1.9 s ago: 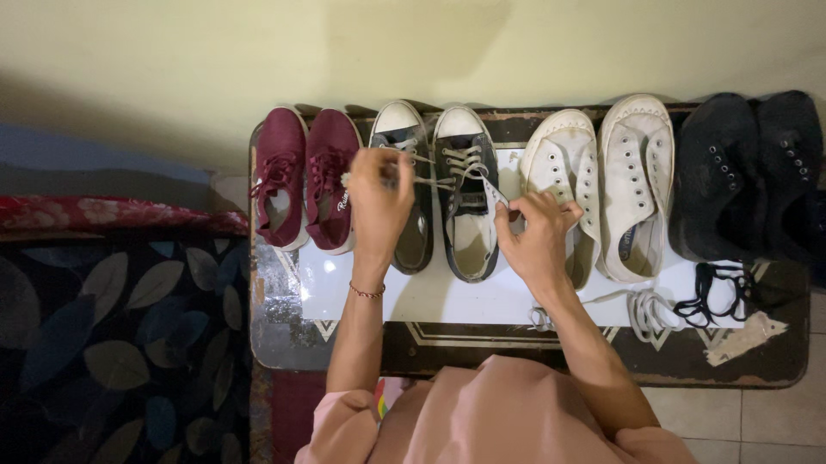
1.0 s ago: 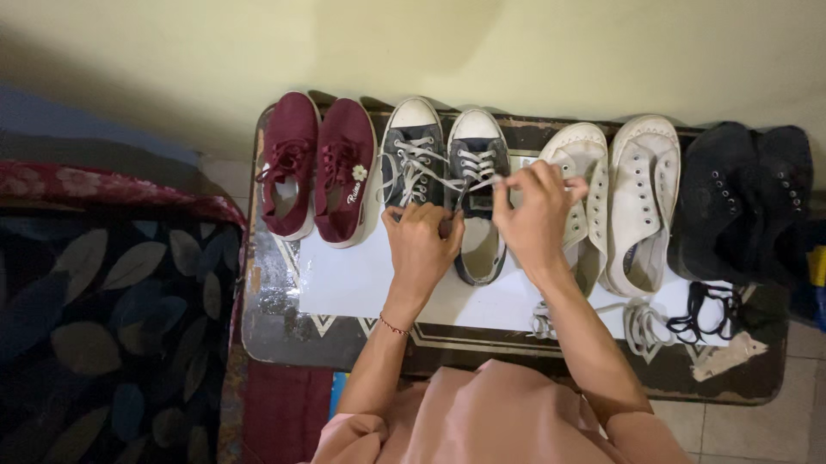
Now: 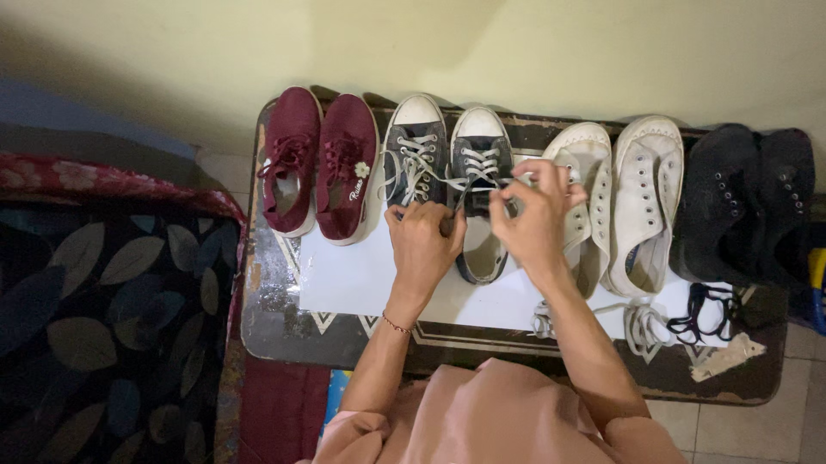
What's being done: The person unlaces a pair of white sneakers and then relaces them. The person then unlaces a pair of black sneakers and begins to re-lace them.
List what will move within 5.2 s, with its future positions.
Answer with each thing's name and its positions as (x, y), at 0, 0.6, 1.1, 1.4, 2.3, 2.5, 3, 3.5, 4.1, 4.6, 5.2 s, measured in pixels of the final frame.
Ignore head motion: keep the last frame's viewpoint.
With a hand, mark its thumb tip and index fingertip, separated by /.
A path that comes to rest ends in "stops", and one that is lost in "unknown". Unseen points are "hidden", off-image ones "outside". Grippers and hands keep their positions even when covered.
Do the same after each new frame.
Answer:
off-white shoelace of black sneaker: (481, 169) (492, 173) (486, 172) (486, 172) (494, 168) (489, 169) (494, 166) (499, 169) (493, 166) (485, 169) (477, 166)
left hand: (462, 210)/(450, 223) (462, 208)/(450, 227) (470, 201)/(457, 206) (451, 200)/(442, 214) (471, 174)/(470, 168) (457, 171)/(447, 166) (502, 189)/(495, 182) (467, 146)/(469, 152) (486, 190)/(472, 185) (417, 155)/(399, 149) (473, 231)/(457, 223)
right hand: (494, 200)/(501, 204) (605, 177)/(614, 195) (507, 210)/(520, 216) (528, 210)/(534, 221) (520, 214)/(530, 225) (520, 213)/(530, 226) (520, 214)/(530, 226) (521, 213)/(532, 223) (521, 213)/(531, 226) (521, 212)/(531, 225) (482, 201)/(483, 180)

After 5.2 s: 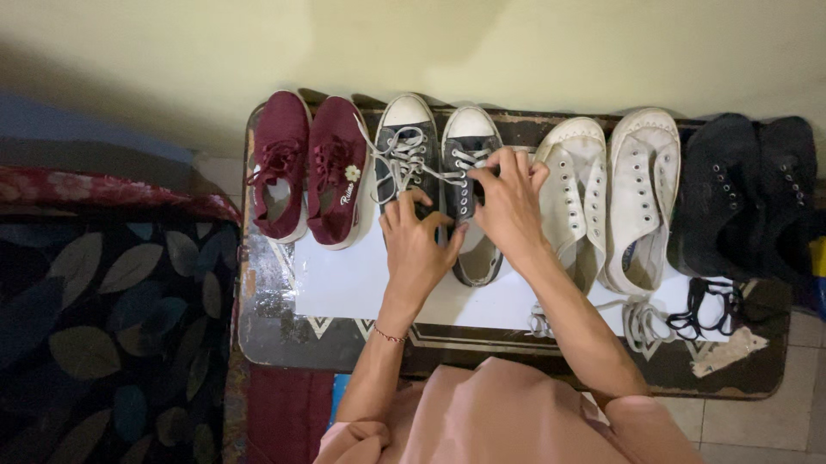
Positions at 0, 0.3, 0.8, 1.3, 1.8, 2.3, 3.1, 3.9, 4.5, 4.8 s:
off-white shoelace of black sneaker: (466, 162) (466, 161) (480, 164) (466, 163) (480, 167) (495, 166) (471, 159) (497, 164) (493, 164) (489, 165)
left hand: (464, 228)/(447, 222) (454, 226)/(443, 226) (452, 227)/(441, 228) (452, 228)/(440, 227) (450, 228)/(440, 229) (451, 229)/(441, 230) (454, 191)/(445, 191) (492, 191)/(485, 172) (470, 161)/(470, 150) (472, 149)/(464, 148)
right hand: (472, 198)/(472, 177) (471, 186)/(474, 180) (544, 170)/(546, 176) (470, 194)/(478, 174) (536, 178)/(541, 185) (647, 175)/(643, 189) (499, 191)/(511, 200) (518, 201)/(530, 214) stops

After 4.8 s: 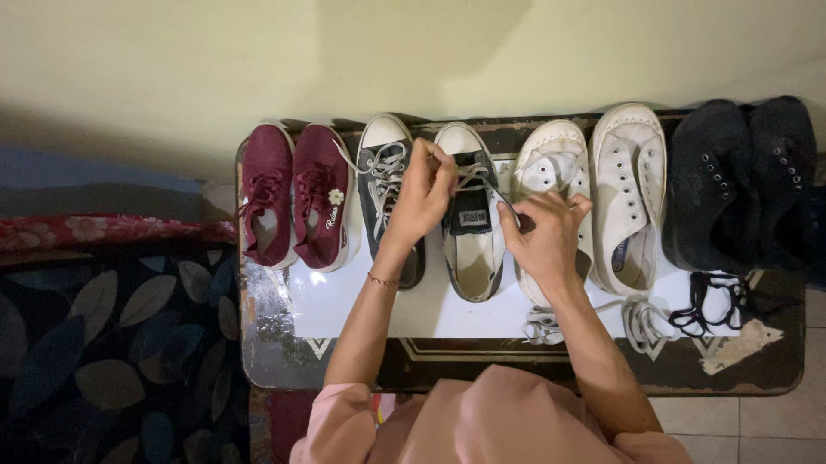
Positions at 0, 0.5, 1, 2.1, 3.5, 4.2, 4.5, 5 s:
left hand: (451, 160)/(443, 160) (472, 182)/(466, 176) (474, 168)/(448, 155) (405, 162)/(394, 169) (445, 237)/(436, 217) stops
right hand: (500, 207)/(514, 219) (500, 207)/(512, 220) (499, 208)/(512, 220) (502, 207)/(514, 222) (486, 183)/(493, 188) (494, 202)/(494, 195) (472, 205)/(480, 176) (480, 188)/(486, 188)

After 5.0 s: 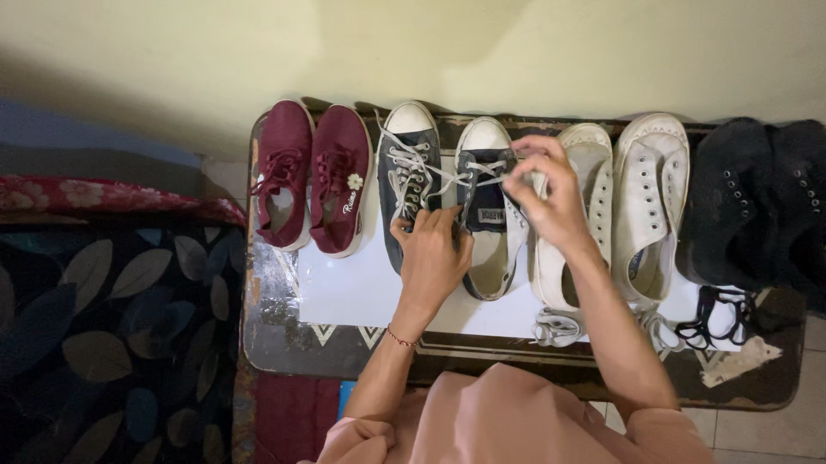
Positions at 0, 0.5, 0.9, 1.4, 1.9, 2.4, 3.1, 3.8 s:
off-white shoelace of black sneaker: (487, 170) (493, 173) (484, 173) (492, 175) (511, 167) (488, 174) (488, 174) (504, 173)
left hand: (464, 232)/(457, 210) (464, 233)/(457, 210) (464, 232)/(458, 211) (464, 232)/(457, 211) (465, 230)/(458, 211) (475, 218)/(456, 208) (463, 210)/(455, 195) (480, 167)/(474, 168)
right hand: (507, 185)/(513, 186) (525, 163)/(523, 161) (484, 199)/(489, 185) (534, 184)/(528, 192) (598, 139)/(591, 142) (495, 209)/(514, 211) (522, 210)/(533, 221) (523, 209)/(537, 222)

